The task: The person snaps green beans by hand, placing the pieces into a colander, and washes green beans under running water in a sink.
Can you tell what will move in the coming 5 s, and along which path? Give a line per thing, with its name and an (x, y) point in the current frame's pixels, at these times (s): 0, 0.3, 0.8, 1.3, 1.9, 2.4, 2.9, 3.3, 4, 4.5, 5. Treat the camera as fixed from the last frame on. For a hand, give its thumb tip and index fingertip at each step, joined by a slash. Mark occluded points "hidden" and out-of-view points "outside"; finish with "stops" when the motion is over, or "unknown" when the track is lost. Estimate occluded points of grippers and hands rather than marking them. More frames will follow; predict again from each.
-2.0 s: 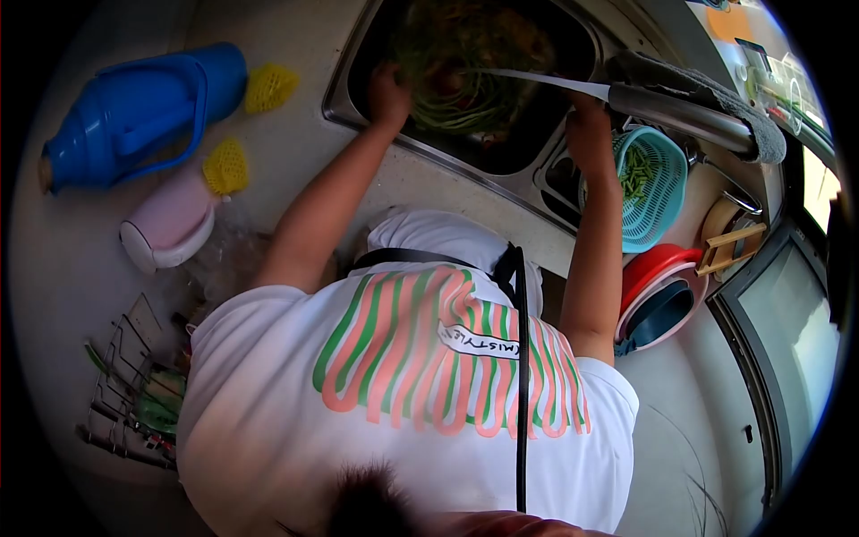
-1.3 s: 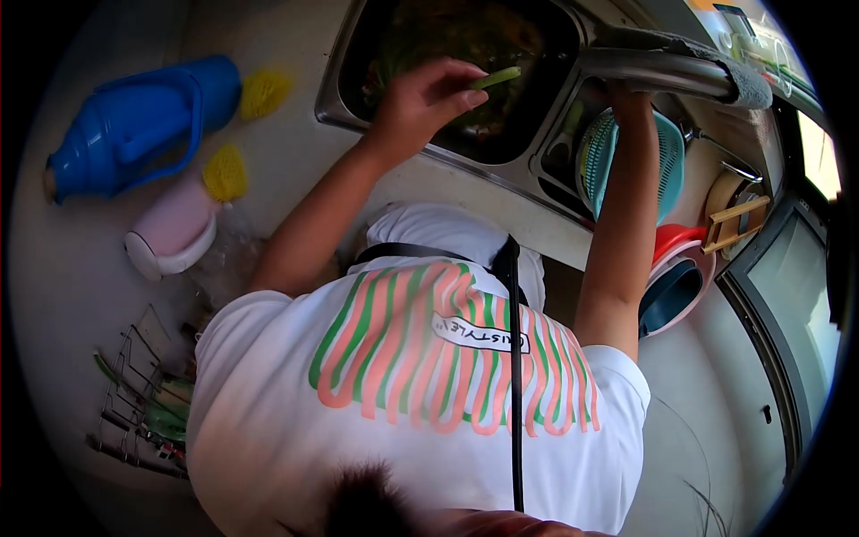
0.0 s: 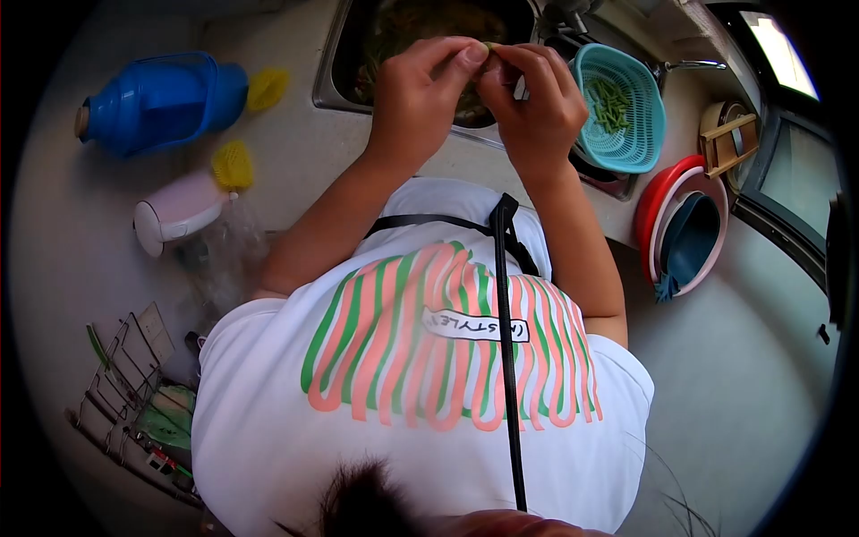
long green bean: (483, 48) (461, 23) (463, 66) (459, 65) (429, 58) (440, 43) (438, 48) (435, 50) (480, 51) (487, 76) (485, 67)
left hand: (481, 52)/(479, 51) (453, 33)/(477, 33) (475, 77)/(474, 39) (458, 78)/(456, 63) (422, 12)/outside (472, 59)/(467, 49) (467, 63)/(459, 54) (462, 65)/(453, 63) (470, 68)/(469, 42) (477, 86)/(480, 73) (477, 71)/(482, 61)
right hand: (487, 65)/(501, 54) (512, 63)/(520, 46) (496, 76)/(485, 56) (486, 74)/(479, 61) (467, 74)/(468, 59) (492, 68)/(492, 49) (489, 71)/(487, 53) (504, 74)/(503, 57) (587, 94)/(593, 66) (517, 84)/(516, 69) (502, 81)/(501, 66)

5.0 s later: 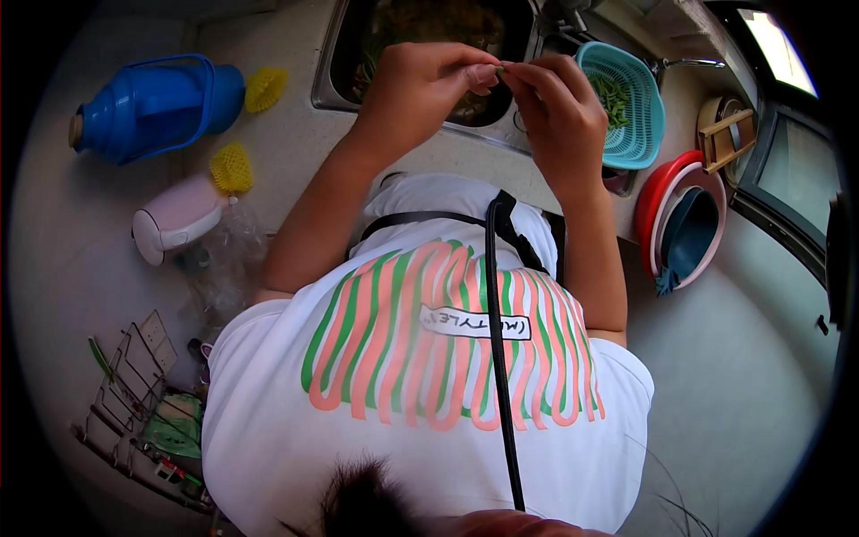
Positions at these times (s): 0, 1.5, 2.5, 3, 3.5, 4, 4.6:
long green bean: (495, 70) hidden (482, 67) (494, 74) (497, 77) (458, 83) (466, 60)
left hand: (488, 73)/(492, 63) (488, 77)/(481, 74) (468, 19)/(467, 3) (484, 80)/(489, 68) (492, 83)/(491, 69) (478, 41)/(483, 37) (492, 77)/(482, 64)
right hand: (512, 84)/(513, 69) (519, 97)/(521, 79) (505, 94)/(508, 63) (519, 83)/(513, 59) (513, 89)/(513, 76) (490, 85)/(496, 77) (516, 79)/(514, 65)

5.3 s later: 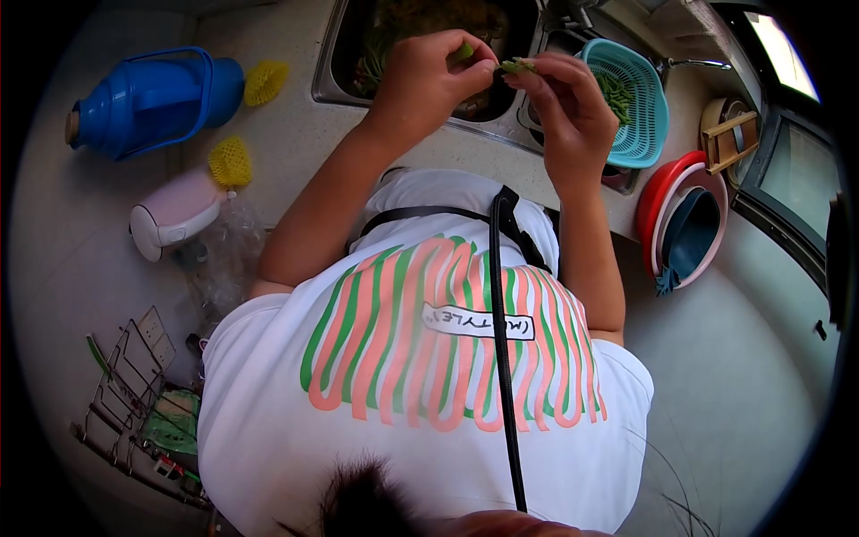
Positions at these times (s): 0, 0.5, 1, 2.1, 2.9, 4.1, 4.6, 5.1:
long green bean: (463, 52) (486, 56) (476, 56) (477, 46) (499, 70) (450, 78) (465, 58) (471, 60)
left hand: (496, 70)/(487, 61) (524, 81)/(521, 62) (510, 83)/(501, 34) (497, 80)/(476, 32) (489, 79)/(493, 63) (454, 25)/(465, 21) (489, 70)/(481, 61) (494, 71)/(489, 67)
right hand: (526, 80)/(531, 67) (549, 98)/(536, 74) (634, 100)/(645, 92) (480, 74)/(486, 61) (517, 81)/(510, 64) (503, 86)/(503, 75) (509, 81)/(503, 61) (515, 85)/(517, 70)

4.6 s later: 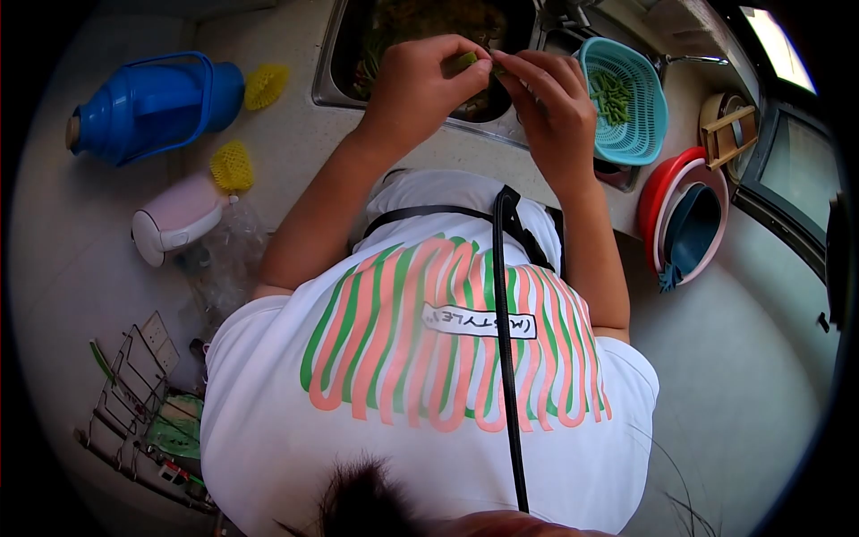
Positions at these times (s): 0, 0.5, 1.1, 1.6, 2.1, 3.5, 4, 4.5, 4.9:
long green bean: (466, 59) (472, 60) (468, 51) (485, 73) (502, 74) (465, 51) (489, 58) (515, 72) (504, 74)
left hand: (489, 70)/(481, 61) (495, 71)/(489, 68) (482, 65)/(478, 18) (499, 84)/(506, 38) (492, 80)/(490, 71) (462, 28)/(474, 23) (518, 69)/(516, 66) (541, 83)/(524, 80) (526, 85)/(510, 81)
right hand: (509, 80)/(503, 61) (515, 85)/(517, 69) (637, 107)/(655, 100) (504, 79)/(511, 63) (528, 76)/(527, 64) (503, 91)/(499, 86) (539, 88)/(540, 73) (550, 94)/(553, 81) (536, 97)/(533, 85)

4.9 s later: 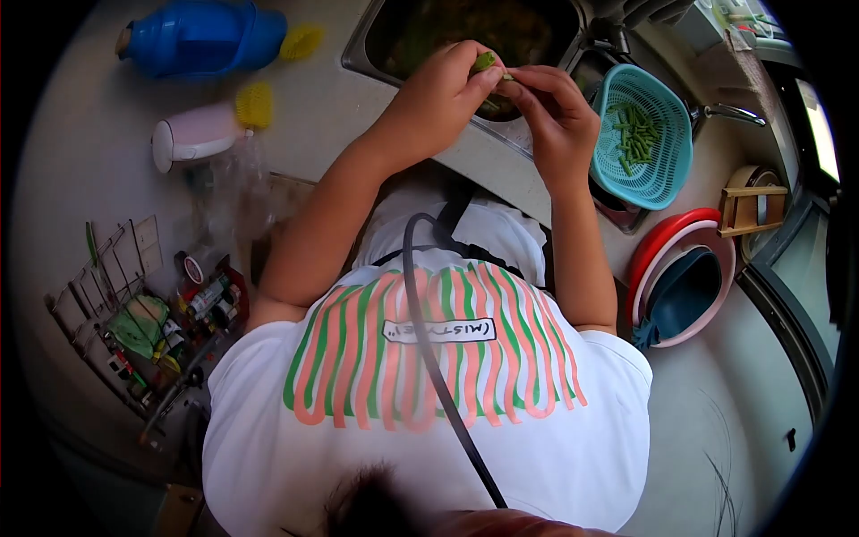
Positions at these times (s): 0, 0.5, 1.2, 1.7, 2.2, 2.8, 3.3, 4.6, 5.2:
long green bean: (483, 62) (418, 51) (465, 52) (467, 53) (482, 29) (466, 44) (449, 32) (461, 41) (487, 39)
left hand: (499, 74)/(491, 70) (432, 50)/(443, 52) (468, 71)/(464, 25) (460, 60)/(462, 45) (477, 21)/(482, 18) (486, 21)/(491, 17) (478, 31)/(475, 27) (462, 57)/(459, 16) (458, 44)/(470, 41)
right hand: (515, 91)/(513, 77) (530, 100)/(529, 80) (482, 57)/(486, 43) (482, 59)/(486, 46) (500, 46)/(506, 37) (507, 59)/(517, 47) (488, 46)/(490, 28) (475, 63)/(475, 35) (501, 44)/(501, 21)

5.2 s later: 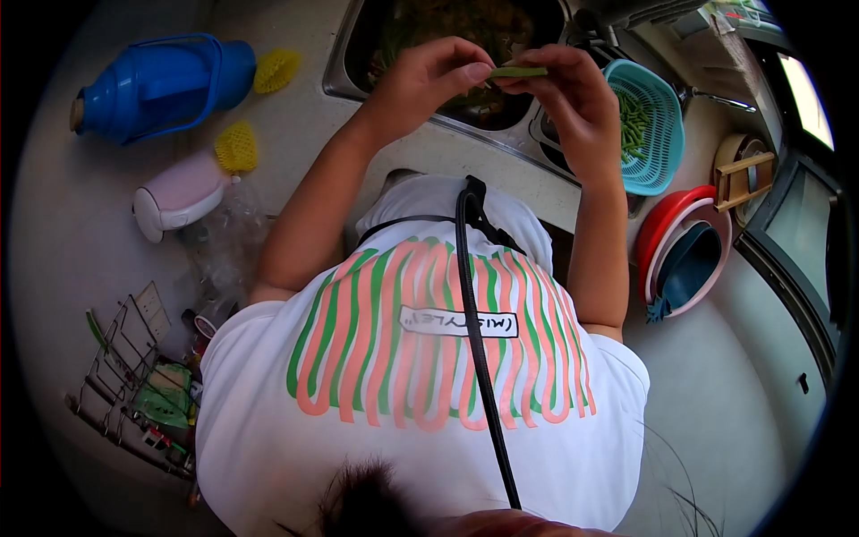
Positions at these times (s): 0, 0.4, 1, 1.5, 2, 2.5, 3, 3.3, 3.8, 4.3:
long green bean: (513, 72) (499, 66) (494, 63) (446, 40) (455, 54) (445, 56) (459, 53) (477, 96) (495, 68) (511, 74)
left hand: (480, 78)/(488, 70) (493, 73)/(499, 56) (487, 63)/(485, 58) (484, 43)/(483, 37) (491, 71)/(486, 69) (478, 66)/(470, 66) (466, 67)/(483, 38) (490, 73)/(499, 35) (497, 79)/(497, 53) (504, 83)/(504, 66)
right hand: (532, 81)/(531, 54) (531, 82)/(532, 65) (511, 77)/(516, 72) (520, 81)/(522, 66) (515, 83)/(513, 67) (544, 83)/(542, 66) (674, 140)/(682, 137) (598, 101)/(610, 81) (527, 67)/(526, 53) (534, 86)/(532, 72)

